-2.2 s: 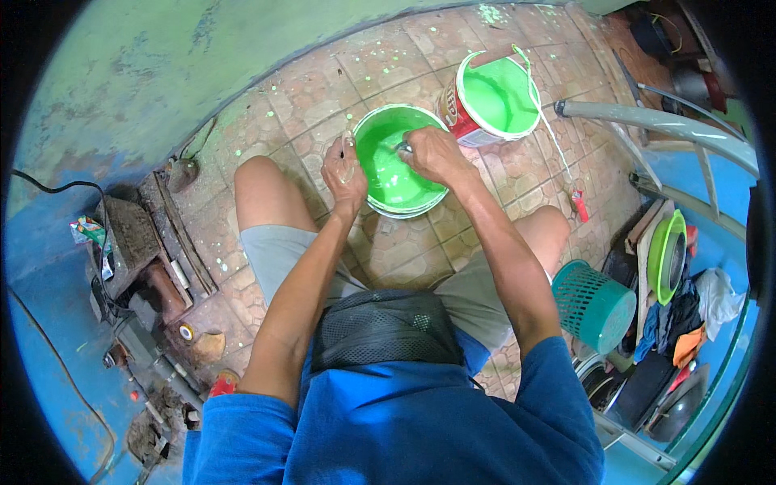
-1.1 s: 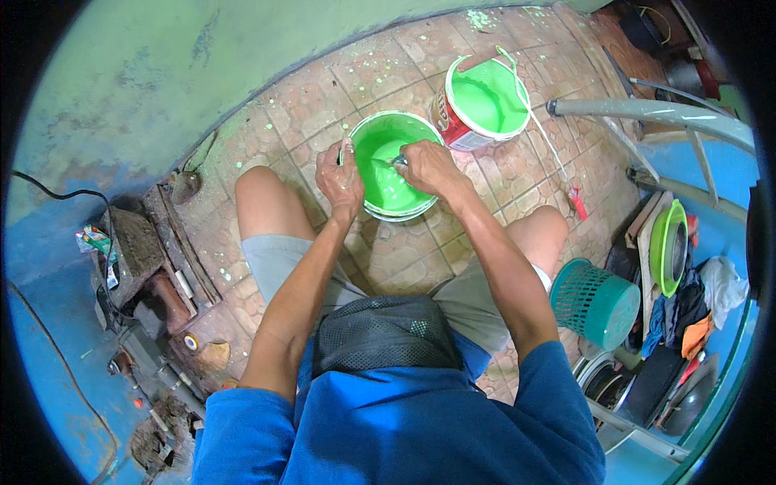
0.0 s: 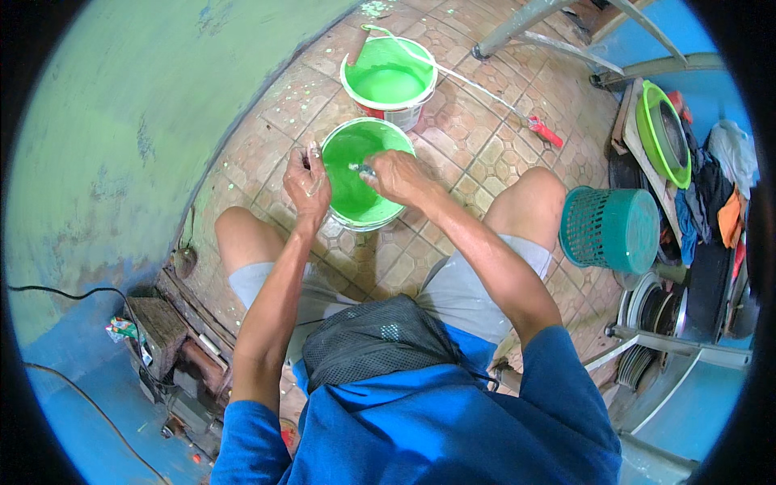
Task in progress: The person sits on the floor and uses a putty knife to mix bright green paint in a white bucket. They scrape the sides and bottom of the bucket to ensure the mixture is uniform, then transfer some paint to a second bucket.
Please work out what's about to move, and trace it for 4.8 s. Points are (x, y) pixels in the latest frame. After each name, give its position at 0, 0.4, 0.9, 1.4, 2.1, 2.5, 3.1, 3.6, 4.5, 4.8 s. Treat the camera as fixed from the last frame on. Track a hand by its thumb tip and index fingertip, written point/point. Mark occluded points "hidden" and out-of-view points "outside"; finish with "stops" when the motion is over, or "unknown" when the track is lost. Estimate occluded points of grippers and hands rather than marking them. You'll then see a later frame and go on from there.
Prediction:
putty knife with dark handle: (358, 169) (378, 181) (383, 174) (355, 174) (378, 179) (361, 204) (370, 192) (360, 196) (371, 186) (356, 206)
right hand: (366, 180)/(374, 172) (385, 190)/(395, 188) (392, 182)/(395, 184) (360, 183)/(372, 178) (387, 187)/(393, 190) (366, 209)/(374, 206) (383, 197)/(387, 195) (368, 201)/(375, 192) (378, 195)/(387, 188) (366, 213)/(372, 206)

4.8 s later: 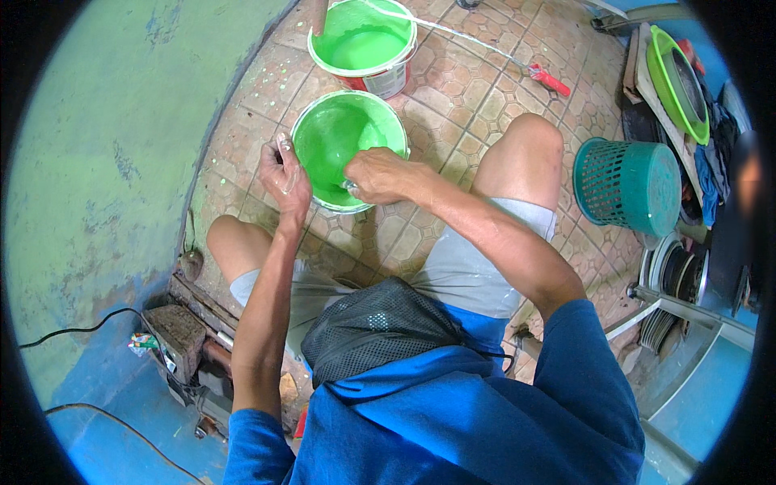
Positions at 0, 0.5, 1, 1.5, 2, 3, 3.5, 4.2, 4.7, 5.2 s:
putty knife with dark handle: (347, 184) (364, 157) (358, 162) (356, 188) (359, 184) (378, 189) (410, 185) (426, 173) (433, 163) (447, 159)
white bucket of green paint: (348, 150) (342, 152) (340, 154) (340, 154) (347, 156) (366, 170) (361, 165) (358, 161) (344, 158) (345, 157)
left hand: (283, 136)/(290, 149) (276, 142)/(285, 152) (276, 144)/(286, 152) (277, 145)/(286, 155) (282, 145)/(290, 158) (310, 130)/(310, 153) (299, 131)/(306, 154) (298, 134)/(301, 161) (282, 146)/(292, 170) (281, 146)/(291, 171)
right hand: (358, 191)/(365, 182) (385, 150)/(390, 145) (374, 164)/(382, 158) (381, 192)/(381, 180) (385, 195)/(386, 182) (405, 198)/(405, 184) (448, 193)/(451, 190) (458, 186)/(465, 168) (464, 185)/(470, 169) (468, 183)/(475, 181)

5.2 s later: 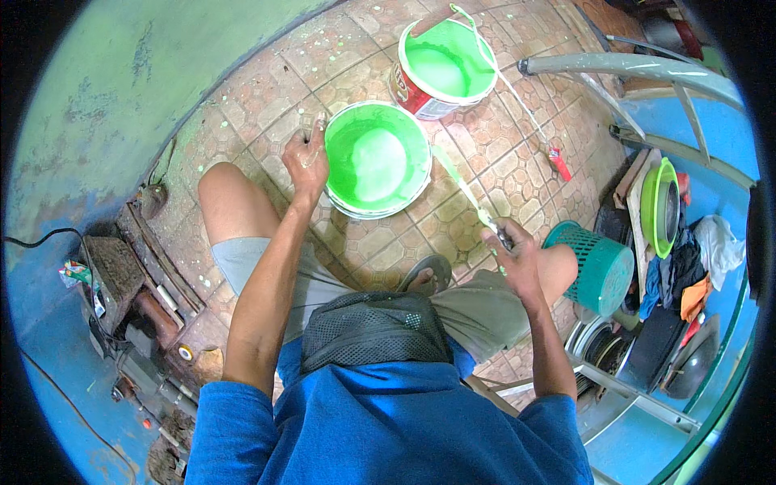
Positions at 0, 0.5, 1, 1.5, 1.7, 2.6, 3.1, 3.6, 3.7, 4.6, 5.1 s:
putty knife with dark handle: (475, 204) (463, 211) (454, 173) (400, 143) (391, 148) (371, 161) hidden hidden hidden (371, 145) (363, 154)
right hand: (487, 231)/(489, 230) (482, 231)/(474, 244) (486, 181)/(494, 172) (428, 137)/(434, 131) (410, 147)/(419, 138) (379, 154)/(381, 156) (370, 173)/(375, 174) (374, 163)/(379, 165) (375, 165)/(378, 167) (378, 133)/(381, 137) (367, 145)/(373, 146)

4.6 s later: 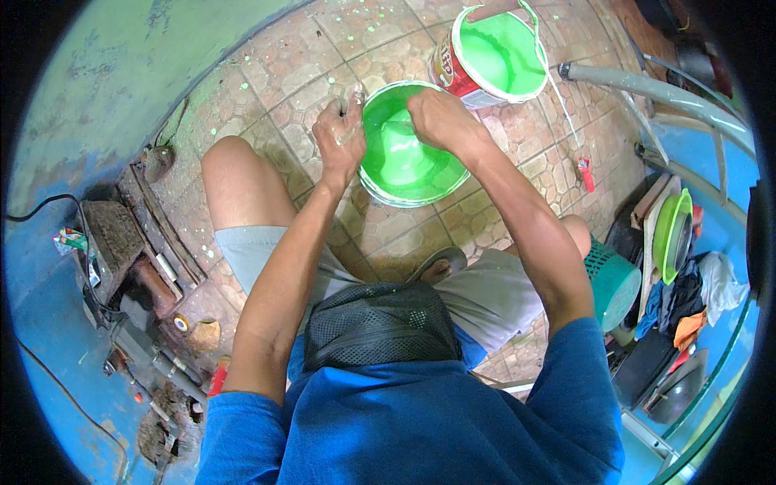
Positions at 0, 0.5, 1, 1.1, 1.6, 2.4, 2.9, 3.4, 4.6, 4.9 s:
putty knife with dark handle: (409, 127) (398, 134) (399, 154) (399, 158) (414, 157) (439, 156) (455, 154) (526, 117) (543, 84) (532, 103)
right hand: (419, 116)/(420, 121) (405, 127)/(410, 129) (410, 162)/(414, 166) (404, 147)/(411, 151) (426, 157)/(428, 160) (444, 163)/(452, 158) (469, 172)/(473, 167) (541, 158)/(542, 153) (535, 108)/(539, 102) (524, 133)/(535, 120)

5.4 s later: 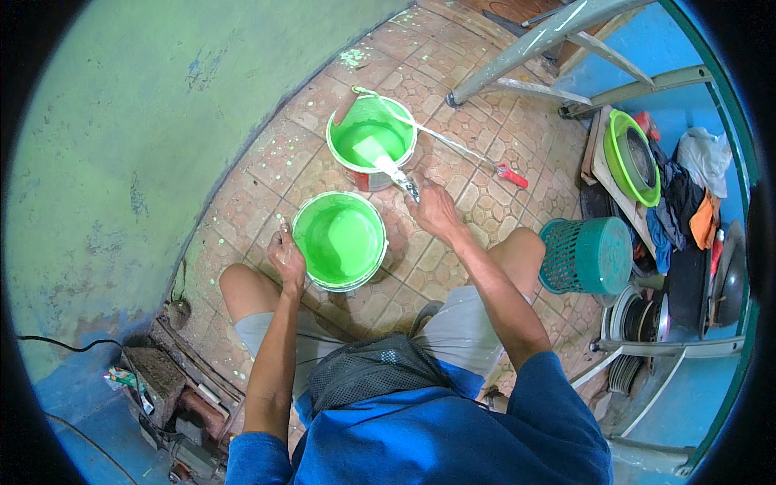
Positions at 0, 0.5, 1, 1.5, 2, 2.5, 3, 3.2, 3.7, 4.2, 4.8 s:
putty knife with dark handle: (387, 166) (405, 180) (411, 174) (391, 160) (377, 123) (379, 131) stops
long paint roller with red handle: (430, 132) (430, 132) (430, 132) (430, 132) (430, 132) (430, 132) (426, 136) (438, 134) (443, 99) (438, 112) (450, 110)
left hand: (282, 224)/(293, 245) (283, 232)/(279, 226) (277, 221)/(288, 228) (283, 221)/(296, 236) (282, 222)/(297, 240) (285, 223)/(299, 241) (277, 228)/(291, 246) (281, 226)/(295, 243) (282, 223)/(296, 242) (294, 281)/(308, 283) (337, 277)/(342, 275)
right hand: (411, 196)/(418, 178) (412, 217)/(415, 202) (422, 211)/(426, 193) (402, 192)/(411, 175) (381, 154)/(393, 147) (478, 159)/(488, 144) (500, 176)/(501, 164) (506, 175)/(509, 163) (504, 173)/(509, 162) (478, 178)/(477, 167) (467, 181)/(471, 169)

